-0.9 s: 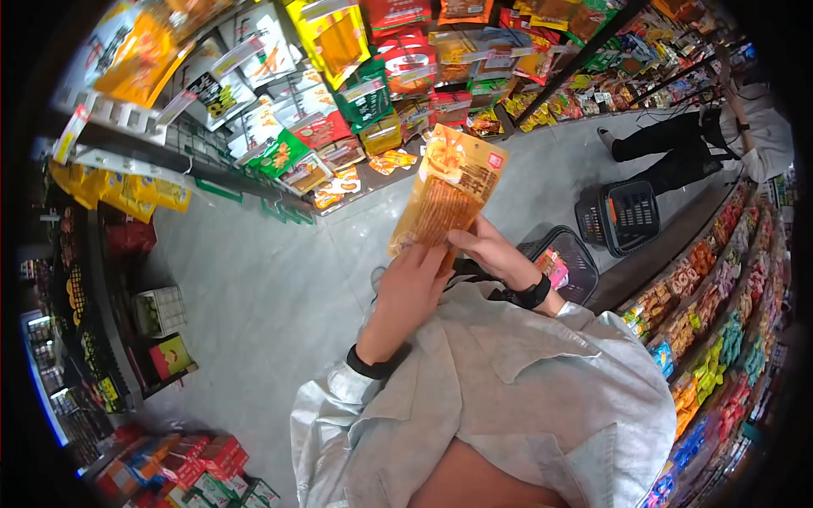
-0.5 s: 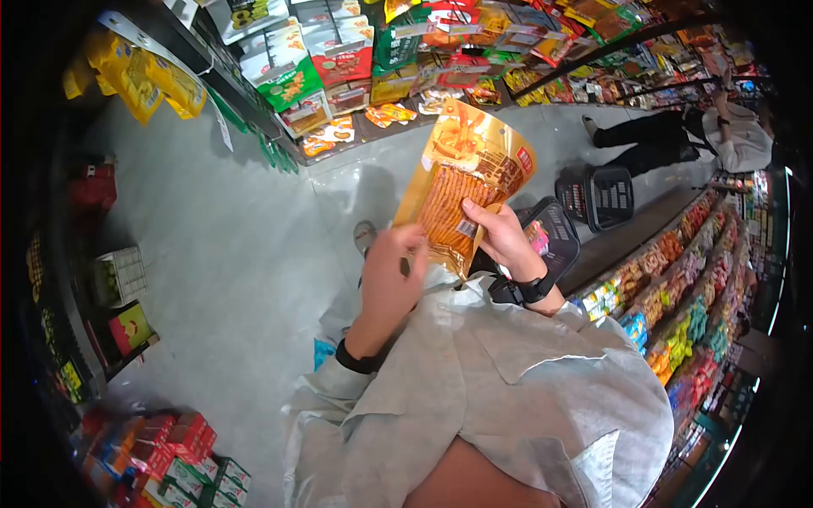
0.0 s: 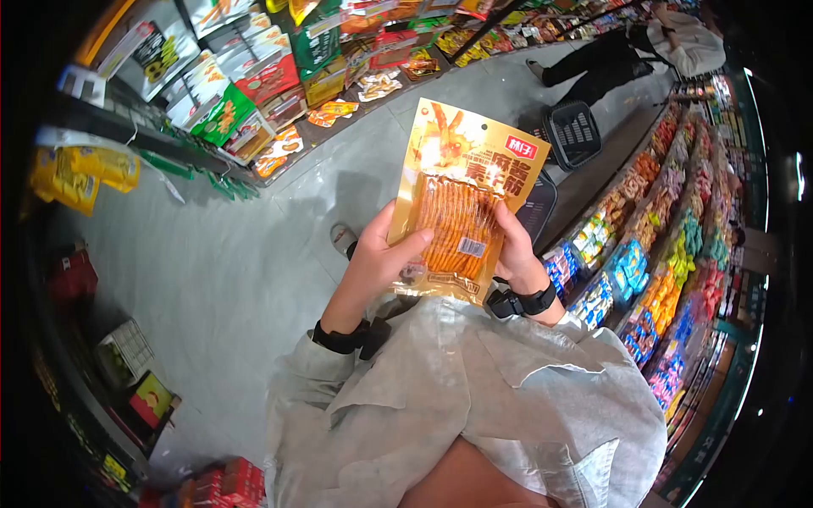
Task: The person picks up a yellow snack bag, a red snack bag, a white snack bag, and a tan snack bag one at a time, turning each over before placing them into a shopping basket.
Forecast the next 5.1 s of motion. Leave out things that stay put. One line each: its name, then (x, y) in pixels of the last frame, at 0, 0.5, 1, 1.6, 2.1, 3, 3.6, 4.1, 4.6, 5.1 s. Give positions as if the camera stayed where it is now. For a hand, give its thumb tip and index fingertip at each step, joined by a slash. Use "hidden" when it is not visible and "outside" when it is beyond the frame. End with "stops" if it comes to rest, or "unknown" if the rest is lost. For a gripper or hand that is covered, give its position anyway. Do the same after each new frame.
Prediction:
tan snack bag: (464, 201) (552, 181) (585, 188) (599, 185) (574, 135) (539, 29) (510, 18) outside outside outside
left hand: (427, 232)/(426, 203) (532, 215)/(518, 167) (594, 224)/(587, 180) (606, 200)/(603, 172) (579, 141)/(570, 119) (547, 32)/(530, 11) (545, 36)/(533, 28) (532, 1)/outside outside outside
right hand: (501, 201)/(459, 186) (586, 190)/(546, 170) (616, 193)/(597, 181) (621, 192)/(609, 180) (592, 140)/(583, 133) (559, 29)/(549, 27) (565, 32)/(540, 20) outside outside unknown

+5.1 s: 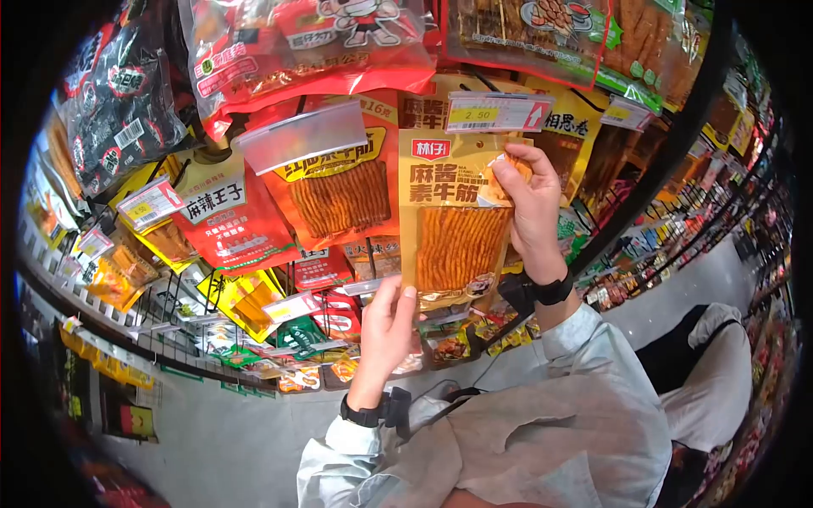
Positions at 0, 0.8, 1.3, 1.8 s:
tan snack bag: (457, 218) (463, 182) (435, 173) (446, 169)
left hand: (410, 290)/(413, 279) (416, 248)/(420, 243) (388, 325)/(373, 266) (327, 455)/(331, 441)
right hand: (499, 165)/(502, 149) (498, 134)/(497, 123) (456, 122)/(481, 107) (455, 320)/(455, 320)

